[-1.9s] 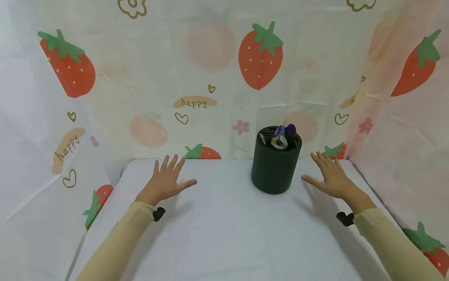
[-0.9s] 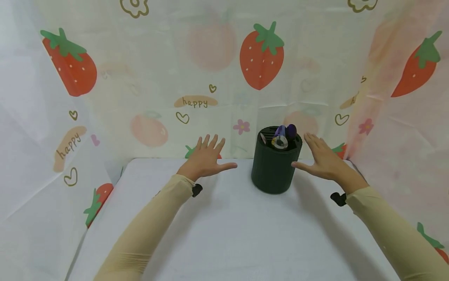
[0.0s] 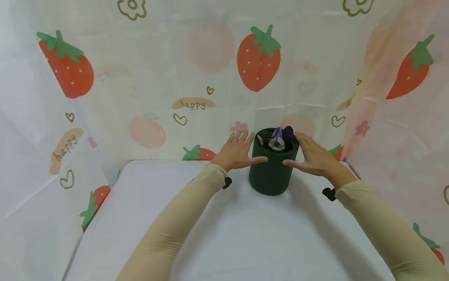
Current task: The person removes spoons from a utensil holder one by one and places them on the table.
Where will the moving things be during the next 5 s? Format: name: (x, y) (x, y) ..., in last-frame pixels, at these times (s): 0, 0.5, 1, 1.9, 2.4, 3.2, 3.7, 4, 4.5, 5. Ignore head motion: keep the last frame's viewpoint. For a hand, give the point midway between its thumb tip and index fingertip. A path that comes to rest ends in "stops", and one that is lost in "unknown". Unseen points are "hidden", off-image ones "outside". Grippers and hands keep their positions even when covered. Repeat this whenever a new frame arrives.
dark green utensil holder: (272, 165) (272, 165) (272, 166) (258, 167) (242, 167) (231, 168) stops
left hand: (255, 146) (260, 144) (260, 144) (245, 143) (229, 145) (218, 144) (220, 142) stops

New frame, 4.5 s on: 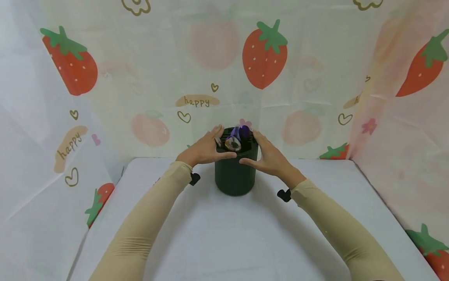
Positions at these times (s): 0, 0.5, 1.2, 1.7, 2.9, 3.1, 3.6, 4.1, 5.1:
slim dark purple spoon: (245, 131) (245, 131) (242, 133) (243, 131) (259, 104) (264, 100) (268, 108) (268, 126) (266, 158)
right hand: (243, 145) (248, 135) (245, 137) (246, 136) (263, 111) (268, 108) (272, 114) (270, 129) (266, 159)

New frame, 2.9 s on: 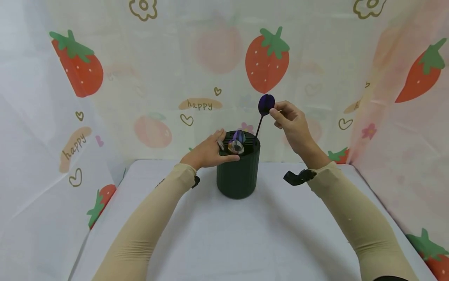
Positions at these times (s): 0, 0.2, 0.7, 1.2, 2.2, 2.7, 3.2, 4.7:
slim dark purple spoon: (266, 105) (271, 102) (274, 110) (273, 128) (269, 161) (266, 170) (265, 178) (265, 183)
right hand: (265, 114) (271, 111) (274, 117) (272, 132) (268, 162) (264, 171) (264, 177) (266, 177)

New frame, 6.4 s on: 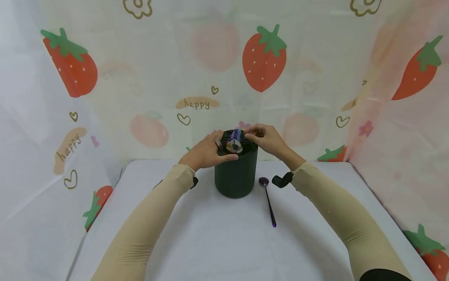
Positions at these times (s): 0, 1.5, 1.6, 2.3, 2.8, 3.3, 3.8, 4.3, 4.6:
iridescent spoon with ornate handle: (237, 135) (237, 135) (237, 135) (240, 130) (247, 120) (254, 112) (263, 107) (275, 103) (282, 103)
right hand: (241, 135) (239, 140) (240, 139) (242, 135) (249, 124) (256, 116) (263, 113) (275, 109) (282, 109)

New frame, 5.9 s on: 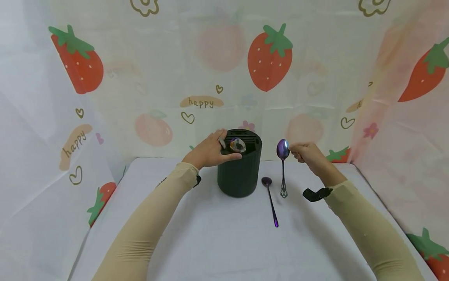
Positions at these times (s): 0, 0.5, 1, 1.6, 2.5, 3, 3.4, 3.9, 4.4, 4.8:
iridescent spoon with ornate handle: (283, 150) (283, 162) (281, 169) (279, 176) (278, 181) stops
right hand: (282, 149) (284, 161) (283, 167) (278, 173) (275, 178) (276, 178) (277, 178) (278, 176) (274, 164) (269, 156)

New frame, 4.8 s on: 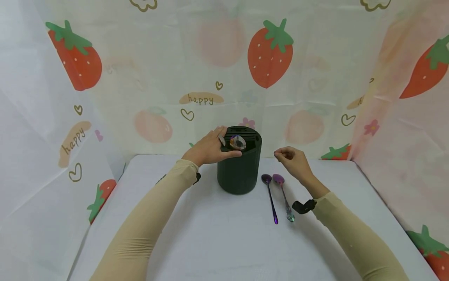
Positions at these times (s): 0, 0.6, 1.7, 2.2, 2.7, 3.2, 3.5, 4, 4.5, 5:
silver spoon: (239, 142) (239, 142) (239, 142) (238, 142) (238, 142) (238, 142) (239, 142) (245, 138) (251, 128) (260, 118)
right hand: (268, 153) (257, 146) (242, 144) (240, 144) (241, 144) (241, 146) (241, 145) (246, 140) (252, 131) (261, 122)

